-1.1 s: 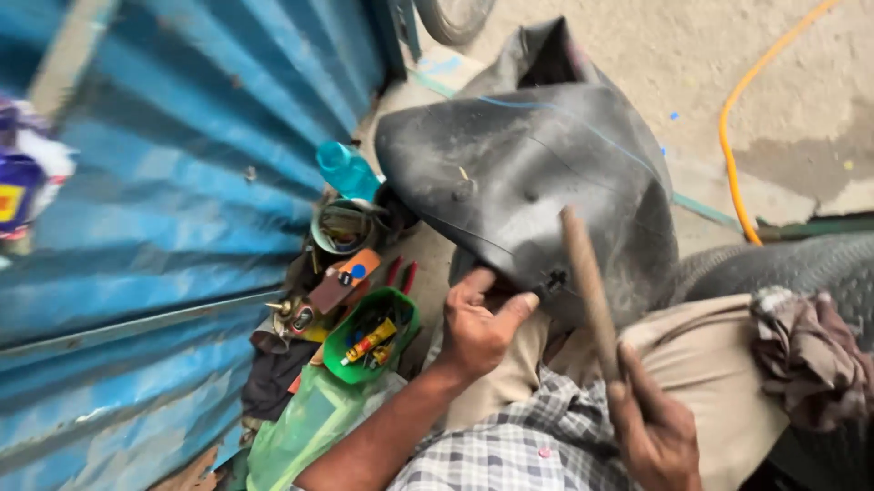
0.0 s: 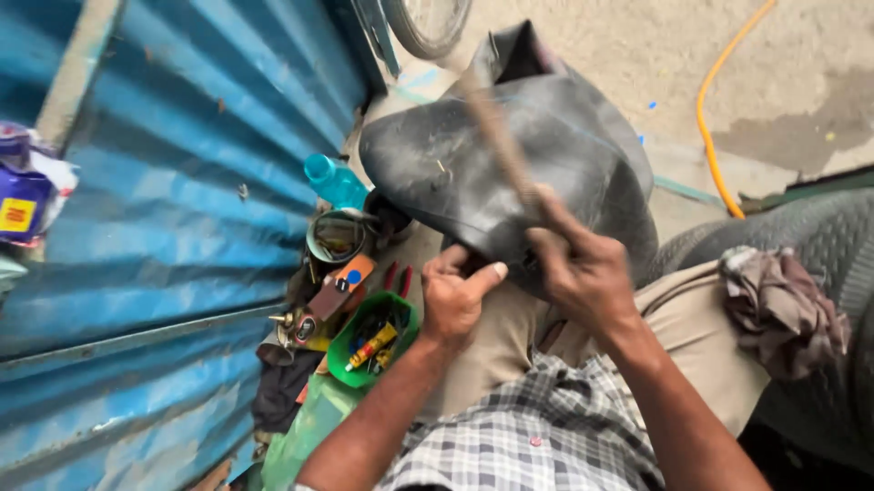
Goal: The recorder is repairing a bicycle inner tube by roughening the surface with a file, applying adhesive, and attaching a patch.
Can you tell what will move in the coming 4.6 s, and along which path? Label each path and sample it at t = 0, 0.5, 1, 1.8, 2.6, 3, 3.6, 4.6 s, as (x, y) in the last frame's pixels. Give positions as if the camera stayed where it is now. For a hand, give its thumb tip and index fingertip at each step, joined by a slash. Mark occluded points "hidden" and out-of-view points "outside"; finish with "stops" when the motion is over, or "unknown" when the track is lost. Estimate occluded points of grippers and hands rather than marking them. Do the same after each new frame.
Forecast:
long brown hand file: (505, 153) (524, 169) (541, 142) (506, 216) (552, 275) (574, 229) (523, 225) (580, 170)
black rubber inner tube: (519, 166) (543, 167) (525, 179) (523, 169) (527, 170) (538, 177) (534, 174) (541, 184)
right hand: (539, 234)/(546, 192) (568, 254)/(571, 212) (570, 232)/(581, 192) (543, 298)/(547, 251) (596, 338)/(599, 292) (596, 313)/(602, 265) (572, 298)/(569, 256) (612, 266)/(617, 222)

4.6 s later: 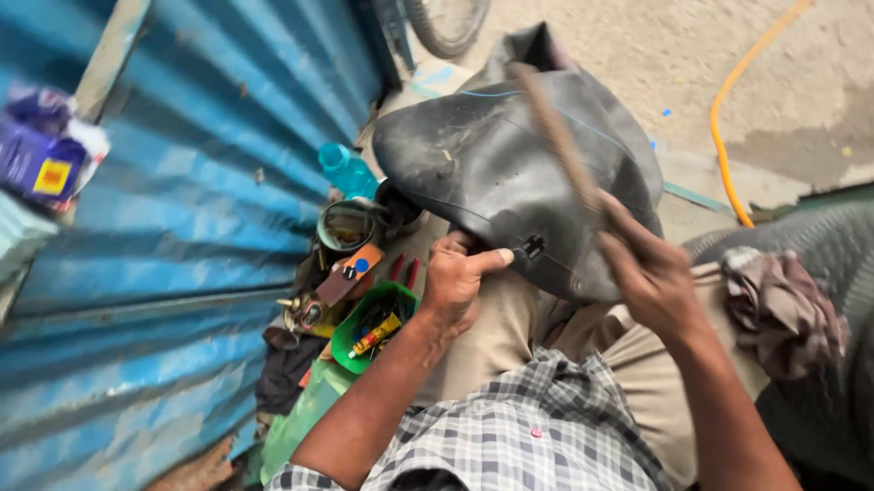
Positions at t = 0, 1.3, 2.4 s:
long brown hand file: (564, 150) (502, 209) (521, 154)
left hand: (509, 257)/(508, 231) (510, 255)/(509, 249) (518, 250)/(519, 239)
right hand: (604, 241)/(606, 198) (550, 281)/(547, 240) (555, 233)/(563, 193)

